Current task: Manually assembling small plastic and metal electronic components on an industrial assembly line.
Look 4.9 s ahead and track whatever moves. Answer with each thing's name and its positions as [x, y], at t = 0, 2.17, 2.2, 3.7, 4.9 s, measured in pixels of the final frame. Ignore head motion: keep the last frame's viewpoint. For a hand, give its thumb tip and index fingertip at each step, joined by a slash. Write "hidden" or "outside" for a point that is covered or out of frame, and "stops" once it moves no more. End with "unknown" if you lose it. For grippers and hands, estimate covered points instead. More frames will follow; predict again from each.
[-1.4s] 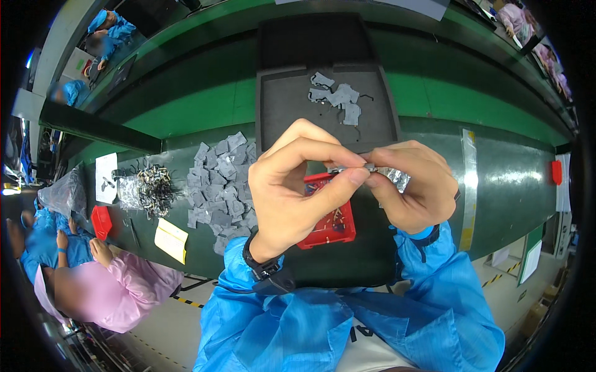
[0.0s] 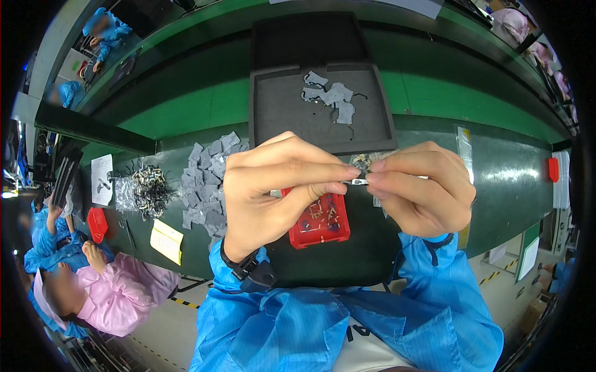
grey foil-backed antenna piece with metal strip: [361, 179] [366, 184] [366, 184] [366, 193] [364, 194]
left hand: [334, 185]/[343, 171] [345, 190]/[358, 176] [346, 191]/[359, 177] [340, 199]/[352, 179] [345, 199]/[354, 184]
right hand: [370, 182]/[378, 173] [382, 180]/[380, 175] [383, 180]/[380, 175] [368, 194]/[378, 178] [371, 192]/[374, 172]

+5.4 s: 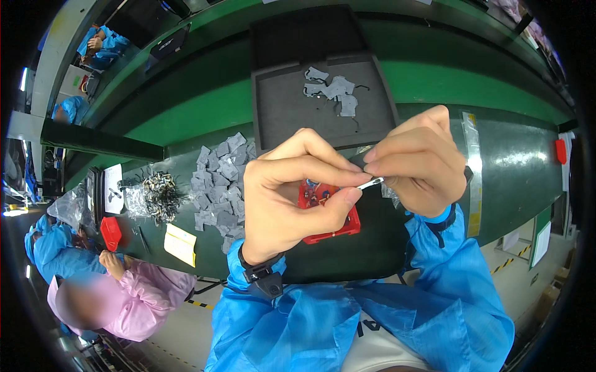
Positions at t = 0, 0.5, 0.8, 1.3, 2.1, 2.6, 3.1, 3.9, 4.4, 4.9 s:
grey foil-backed antenna piece with metal strip: [370, 181] [375, 196] [378, 191] [373, 179] [377, 158] [375, 170] [375, 180] [377, 164] [365, 150] [389, 143]
left hand: [353, 196]/[363, 178] [359, 209]/[363, 192] [363, 198]/[366, 182] [360, 189]/[357, 183] [367, 181]/[361, 152] [353, 187]/[353, 163] [348, 190]/[356, 177] [355, 182]/[367, 157] [350, 164]/[354, 144] [371, 168]/[377, 141]
right hand: [367, 175]/[372, 162] [369, 180]/[370, 179] [370, 174]/[374, 174] [376, 177]/[373, 168] [373, 160]/[384, 150] [366, 165]/[380, 157] [367, 188]/[383, 174] [388, 162]/[383, 155] [380, 135]/[378, 143] [404, 119]/[407, 134]

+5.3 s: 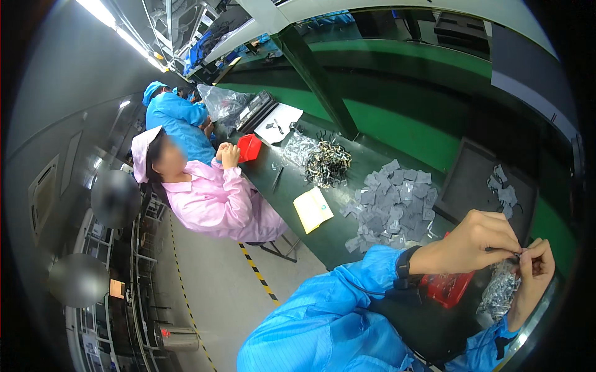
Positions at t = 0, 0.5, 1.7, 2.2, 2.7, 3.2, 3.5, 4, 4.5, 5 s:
grey foil-backed antenna piece with metal strip: [520, 253] [512, 248] [511, 263] [511, 262] [510, 263] [510, 266] [509, 268] [508, 272] [508, 276] [515, 265]
left hand: [507, 258]/[514, 249] [500, 244]/[509, 237] [498, 262]/[509, 251] [497, 262]/[503, 251] [497, 266]/[503, 253] [497, 265]/[507, 257] [496, 265]/[507, 256] [497, 271]/[507, 261] [495, 273]/[505, 263] [497, 280]/[506, 270]
right hand: [526, 249]/[526, 258] [520, 248]/[515, 238] [509, 267]/[521, 262] [509, 269]/[521, 266] [507, 270]/[520, 264] [502, 273]/[517, 266] [506, 269]/[520, 263] [501, 272]/[517, 260] [501, 276]/[515, 265] [505, 286]/[512, 274]

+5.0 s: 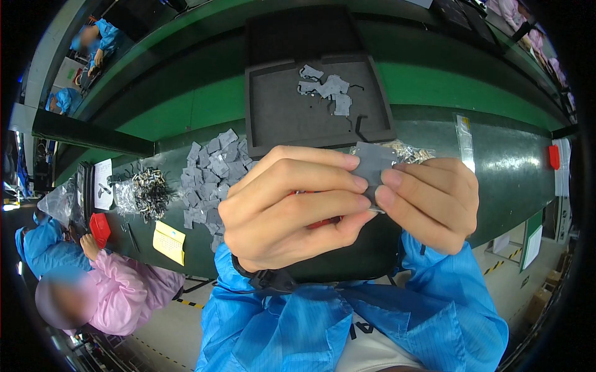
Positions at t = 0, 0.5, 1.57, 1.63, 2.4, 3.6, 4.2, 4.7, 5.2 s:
grey foil-backed antenna piece with metal strip: [373, 170] [376, 178] [371, 176] [371, 174] [375, 173] [156, 157] [211, 177] [240, 187] [231, 178]
grey antenna piece with black cable: [307, 86] [307, 86] [307, 86] [307, 86] [307, 86] [304, 90] [200, 209] [177, 207] [112, 240]
left hand: [360, 203]/[357, 194] [361, 225]/[355, 209] [345, 187]/[344, 163] [344, 186]/[344, 162] [322, 188]/[362, 170] [144, 150]/[138, 128] [212, 184]/[184, 167] [228, 189]/[210, 181] [215, 186]/[207, 178]
right hand: [381, 199]/[376, 188] [381, 203]/[372, 204] [371, 181]/[377, 169] [372, 181]/[378, 168] [367, 180]/[368, 165] [312, 96]/[312, 88] [295, 170]/[293, 154] [303, 160]/[290, 154] [297, 164]/[288, 158]

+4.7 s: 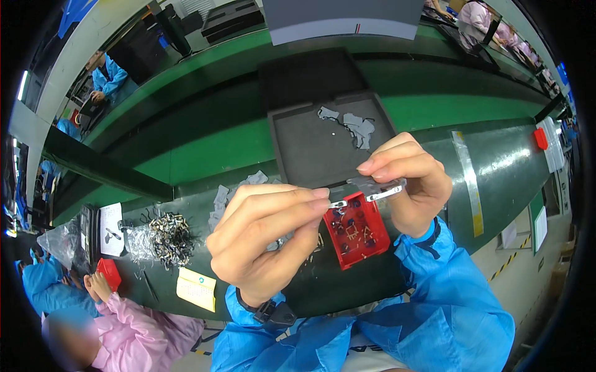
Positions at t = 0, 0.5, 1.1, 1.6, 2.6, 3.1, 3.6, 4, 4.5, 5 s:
grey foil-backed antenna piece with metal strip: [335, 204] [328, 196] [303, 202] [317, 207] [328, 201] [256, 211] [254, 206] [299, 197] [320, 202] [307, 198]
grey antenna piece with black cable: [380, 189] [378, 193] [349, 205] [355, 208] [367, 128] [315, 170] stops
grey antenna piece with black cable: [329, 113] [329, 113] [329, 113] [329, 113] [329, 113] [329, 113] [328, 113] [355, 157] [356, 179] [328, 128]
left hand: [314, 211]/[315, 198] [302, 209]/[313, 196] [324, 212]/[334, 197] [328, 223]/[337, 201] [317, 220]/[321, 210] [260, 216]/[246, 212] [255, 213]/[237, 208] [286, 205]/[281, 194] [303, 211]/[307, 200] [294, 208]/[294, 197]
right hand: [372, 179]/[372, 172] [371, 182]/[372, 175] [347, 202]/[348, 186] [352, 202]/[352, 189] [371, 133]/[375, 128] [355, 141]/[357, 135] [329, 120]/[334, 109] [358, 158]/[364, 144] [359, 182]/[367, 168] [350, 134]/[349, 126]

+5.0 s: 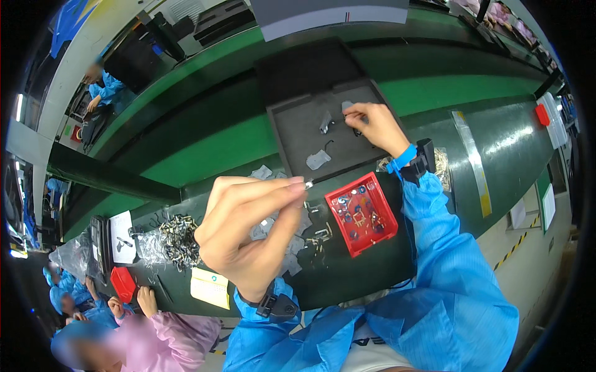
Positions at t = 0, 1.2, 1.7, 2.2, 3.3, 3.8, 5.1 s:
grey foil-backed antenna piece with metal strip: [307, 185] [296, 185] [294, 184] [311, 177] [339, 182] [343, 175] [349, 177]
grey antenna piece with black cable: [348, 108] [350, 116] [347, 110] [374, 156] [349, 136] stops
left hand: [296, 197]/[294, 184] [288, 194]/[281, 183] [287, 193]/[280, 182] [299, 188]/[298, 175] [335, 194]/[319, 155] [327, 187]/[322, 170] [326, 185]/[325, 168]
right hand: [349, 121]/[348, 114] [349, 124]/[357, 113] [353, 118]/[354, 107] [369, 154]/[383, 146] [355, 179]/[355, 168] [356, 162]/[359, 159] [354, 178]/[352, 171]

